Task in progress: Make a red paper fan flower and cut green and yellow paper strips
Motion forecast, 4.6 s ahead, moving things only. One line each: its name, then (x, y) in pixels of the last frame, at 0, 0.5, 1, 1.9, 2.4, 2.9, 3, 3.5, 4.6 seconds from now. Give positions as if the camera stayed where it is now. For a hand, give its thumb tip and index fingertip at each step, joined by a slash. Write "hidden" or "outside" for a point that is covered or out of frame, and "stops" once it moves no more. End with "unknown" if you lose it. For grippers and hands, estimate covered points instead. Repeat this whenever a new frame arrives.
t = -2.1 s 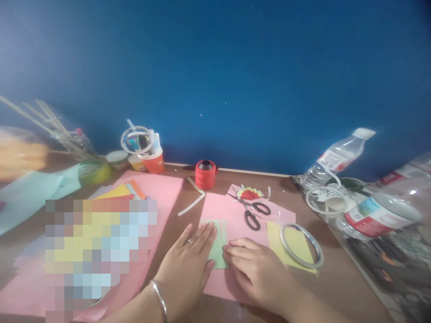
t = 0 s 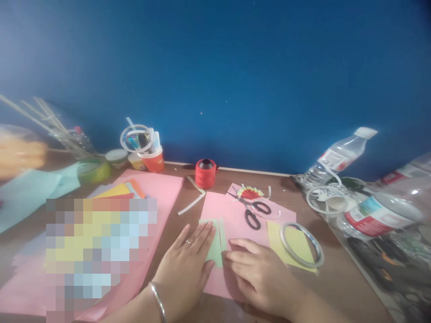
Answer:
light green paper sheet: (211, 243) (210, 243) (210, 243) (211, 242) (209, 242) (208, 243) (208, 244) (207, 250) (227, 254)
right hand: (238, 271)/(229, 274) (238, 274)/(229, 274) (237, 274)/(226, 270) (238, 274)/(228, 273) (236, 275)/(231, 279) (234, 275)/(230, 277) (234, 275)/(230, 277) (242, 251)/(234, 253) (231, 244)/(228, 231)

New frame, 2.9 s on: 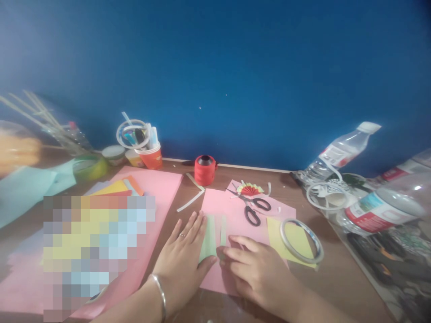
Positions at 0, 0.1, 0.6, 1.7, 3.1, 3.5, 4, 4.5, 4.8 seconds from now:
light green paper sheet: (207, 240) (207, 241) (206, 247) (226, 251) (215, 251) (215, 258) (220, 245) (214, 256) (214, 260)
narrow green paper strip: (224, 234) (223, 234) (226, 246) stops
right hand: (233, 271)/(229, 273) (234, 271)/(229, 274) (242, 248)/(234, 250) (230, 241)/(228, 228) (221, 247)/(220, 250) (224, 253)/(220, 257) (248, 230)/(246, 236) (220, 255)/(214, 263) (217, 257)/(214, 268)

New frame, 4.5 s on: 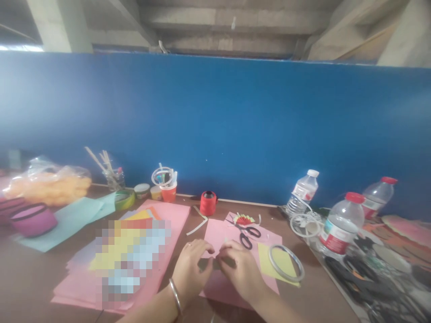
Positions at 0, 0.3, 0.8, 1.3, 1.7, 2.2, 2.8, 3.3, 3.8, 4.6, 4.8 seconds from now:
light green paper sheet: (218, 260) (218, 264) (228, 249) (218, 265) (221, 264) (219, 257) (220, 265) (231, 241) (219, 268) (221, 279) (218, 277)
left hand: (208, 260)/(215, 257) (208, 262)/(214, 263) (200, 251)/(205, 251) (213, 262)/(218, 269) (216, 262)/(219, 270) (211, 253)/(212, 262) (208, 261)/(213, 263) (201, 250)/(202, 253) (216, 257)/(212, 254) (219, 270)/(215, 257) (219, 259)/(218, 261)
right hand: (221, 258)/(217, 265) (220, 262)/(218, 270) (238, 244)/(235, 250) (225, 258)/(222, 262) (228, 257)/(228, 262) (243, 237)/(238, 234) (220, 261)/(218, 267) (242, 236)/(239, 239) (228, 244)/(221, 248) (223, 256)/(224, 253) (223, 254)/(226, 256)

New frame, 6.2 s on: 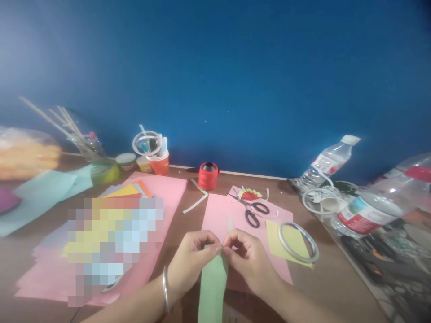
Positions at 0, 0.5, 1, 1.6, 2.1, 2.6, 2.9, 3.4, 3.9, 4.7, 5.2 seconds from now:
light green paper sheet: (213, 284) (213, 285) (212, 275) (212, 256) (214, 264) (214, 266) (215, 267) (217, 267) (216, 268) (214, 262) (215, 262)
left hand: (223, 245)/(220, 256) (223, 245)/(221, 256) (222, 241)/(221, 252) (212, 232)/(208, 222) (212, 243)/(215, 235) (208, 249)/(214, 248) (199, 261)/(218, 245) (205, 279)/(220, 245) (206, 278)/(220, 246) (204, 272)/(220, 240) (205, 272)/(220, 241)
right hand: (220, 251)/(226, 251) (221, 249)/(226, 252) (224, 243)/(227, 249) (219, 257)/(224, 257) (231, 255)/(226, 250) (225, 252)/(215, 249) (224, 250)/(215, 247) (226, 247)/(213, 243) (226, 248)/(212, 243) (227, 248)/(213, 239) (225, 245)/(213, 238)

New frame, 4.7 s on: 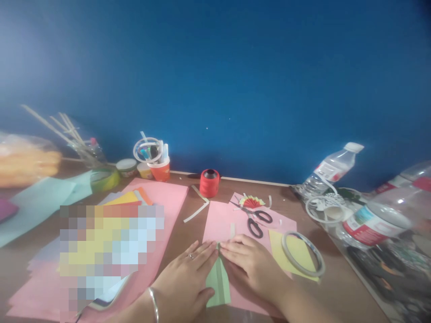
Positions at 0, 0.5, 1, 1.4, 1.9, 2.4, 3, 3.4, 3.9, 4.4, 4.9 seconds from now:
light green paper sheet: (217, 276) (217, 276) (218, 276) (216, 271) (215, 270) (217, 271) (217, 272) (216, 267) stops
right hand: (230, 261)/(216, 251) (228, 258)/(215, 250) (228, 258)/(215, 249) (231, 262)/(216, 253) (231, 262)/(216, 256) (229, 262)/(216, 255) (230, 263)/(215, 254) (229, 261)/(216, 253) (226, 259)/(217, 253) (227, 261)/(219, 259) (226, 262)/(219, 261)

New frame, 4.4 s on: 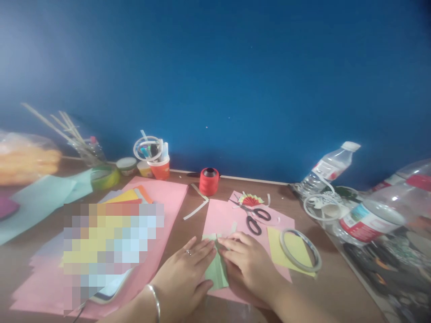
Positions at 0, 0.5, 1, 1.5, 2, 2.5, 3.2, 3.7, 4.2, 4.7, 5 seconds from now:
light green paper sheet: (215, 263) (215, 263) (214, 259) (213, 259) (212, 258) (212, 258) (211, 248) (211, 247) (210, 248) (210, 245) (211, 244)
right hand: (226, 257)/(218, 255) (225, 258)/(218, 257) (229, 261)/(217, 255) (229, 260)/(221, 262) (228, 259)/(220, 263) (229, 260)/(222, 265) (228, 258)/(216, 253) stops

